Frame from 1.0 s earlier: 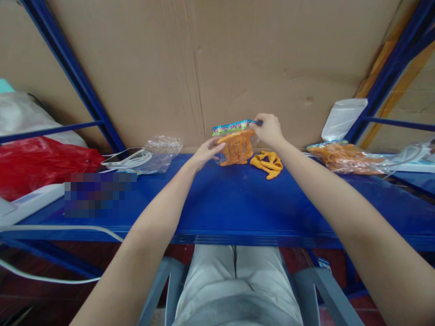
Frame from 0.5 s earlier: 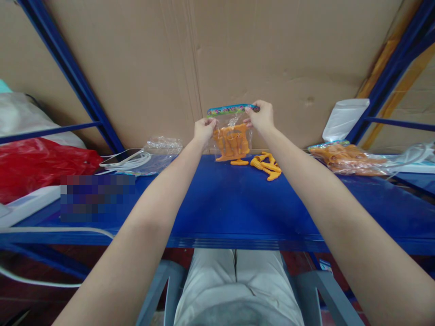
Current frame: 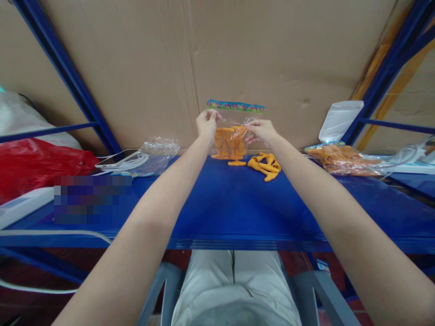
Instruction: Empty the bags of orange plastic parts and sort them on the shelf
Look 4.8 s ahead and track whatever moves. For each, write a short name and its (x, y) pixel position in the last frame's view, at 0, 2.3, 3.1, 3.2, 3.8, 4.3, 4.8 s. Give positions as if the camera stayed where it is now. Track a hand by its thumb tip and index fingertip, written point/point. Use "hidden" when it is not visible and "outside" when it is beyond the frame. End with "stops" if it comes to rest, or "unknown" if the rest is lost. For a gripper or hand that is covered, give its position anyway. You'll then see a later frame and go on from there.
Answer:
clear plastic parts bag with colorful header: (232, 130) (275, 138) (268, 134) (268, 134) (269, 135) (268, 137) (264, 139)
left hand: (216, 105)/(215, 111) (241, 175)/(244, 162) (230, 164)/(237, 160) (230, 165)/(236, 162) (228, 163)/(226, 165) (231, 169)/(232, 169) (229, 157)/(235, 161)
right hand: (241, 122)/(245, 124) (285, 127)/(282, 126) (280, 132)/(278, 127) (281, 132)/(279, 126) (282, 133)/(280, 128) (282, 134)/(280, 128) (283, 133)/(276, 129)

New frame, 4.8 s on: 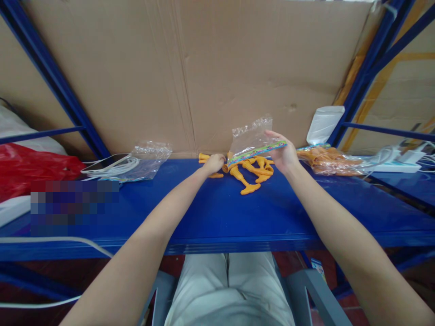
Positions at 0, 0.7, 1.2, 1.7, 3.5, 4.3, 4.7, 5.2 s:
clear plastic parts bag with colorful header: (254, 142) (236, 149) (230, 161) (229, 159) (231, 155) (237, 159) (238, 158) (232, 175)
left hand: (222, 160)/(227, 164) (225, 150)/(220, 152) (218, 153)/(218, 159) (211, 149)/(216, 159) unknown
right hand: (271, 136)/(265, 133) (251, 156)/(257, 149) (243, 165)/(247, 164) (248, 153)/(250, 158) (251, 148)/(253, 159) (257, 152)/(255, 156) (254, 147)/(258, 156) (250, 159)/(249, 161)

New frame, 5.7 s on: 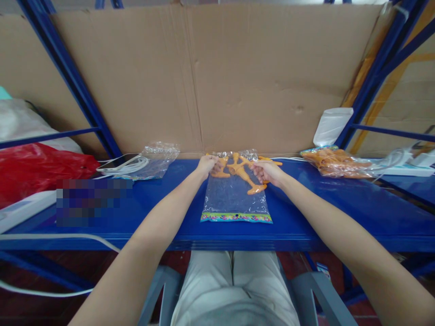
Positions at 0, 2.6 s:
clear plastic parts bag with colorful header: (236, 188) (105, 183)
left hand: (218, 158)/(219, 160) (132, 156)/(121, 149)
right hand: (251, 163)/(252, 167) (257, 162)/(258, 157)

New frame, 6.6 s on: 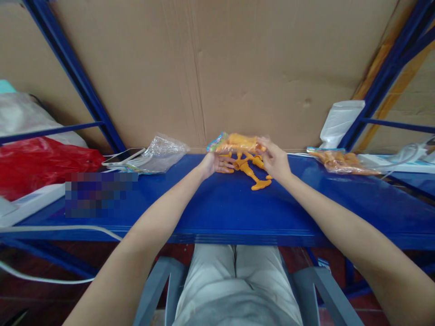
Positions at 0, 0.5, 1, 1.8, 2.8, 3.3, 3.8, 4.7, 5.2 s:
clear plastic parts bag with colorful header: (237, 144) (230, 160) (231, 163) (229, 164) (230, 162) (232, 162) (233, 162) (233, 162) (237, 163)
left hand: (219, 140)/(231, 152) (221, 154)/(225, 151) (223, 157)/(214, 146) (246, 177)/(250, 162) (247, 179)/(252, 165) (248, 179)/(255, 167) (249, 179)/(255, 167) (248, 179)/(254, 167) (235, 158)/(231, 147)
right hand: (258, 150)/(252, 142) (248, 173)/(240, 161) (254, 166)/(255, 167) (267, 157)/(264, 159) (264, 159)/(264, 160) (263, 159)/(264, 158) (263, 155)/(262, 157) (258, 161)/(263, 164) (265, 157)/(266, 153)

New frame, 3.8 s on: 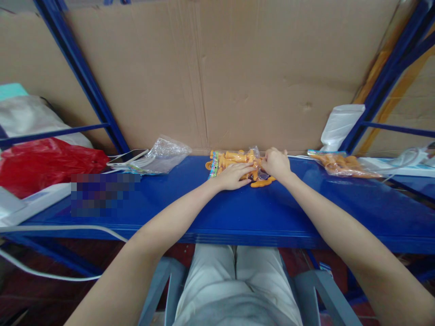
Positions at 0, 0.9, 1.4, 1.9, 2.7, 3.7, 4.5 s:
clear plastic parts bag with colorful header: (235, 164) (235, 164) (238, 165) (233, 167) (236, 164) (238, 161) (244, 156)
left hand: (250, 181)/(256, 169) (249, 181)/(255, 169) (236, 160)/(232, 149) (217, 158)/(210, 153) (215, 160)/(215, 156) (211, 150)/(209, 143) (235, 163)/(236, 149)
right hand: (264, 157)/(263, 159) (259, 163)/(264, 166) (266, 159)/(267, 155) (239, 180)/(231, 169) (250, 169)/(244, 170) (238, 184)/(228, 161) (258, 146)/(256, 156)

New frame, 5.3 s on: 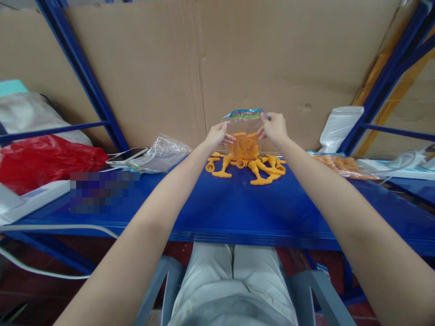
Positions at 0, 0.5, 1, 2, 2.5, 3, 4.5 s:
clear plastic parts bag with colorful header: (244, 137) (244, 134) (246, 134) (240, 143) (240, 133) (234, 123) (260, 160)
left hand: (227, 120)/(230, 122) (231, 120)/(234, 118) (234, 113)/(239, 111) (226, 134)/(227, 136) unknown
right hand: (257, 109)/(252, 120) (256, 106)/(252, 114) (258, 117)/(263, 113) (253, 132)/(253, 134) (250, 122)/(253, 125) (235, 168)/(239, 171) (262, 145)/(258, 150)

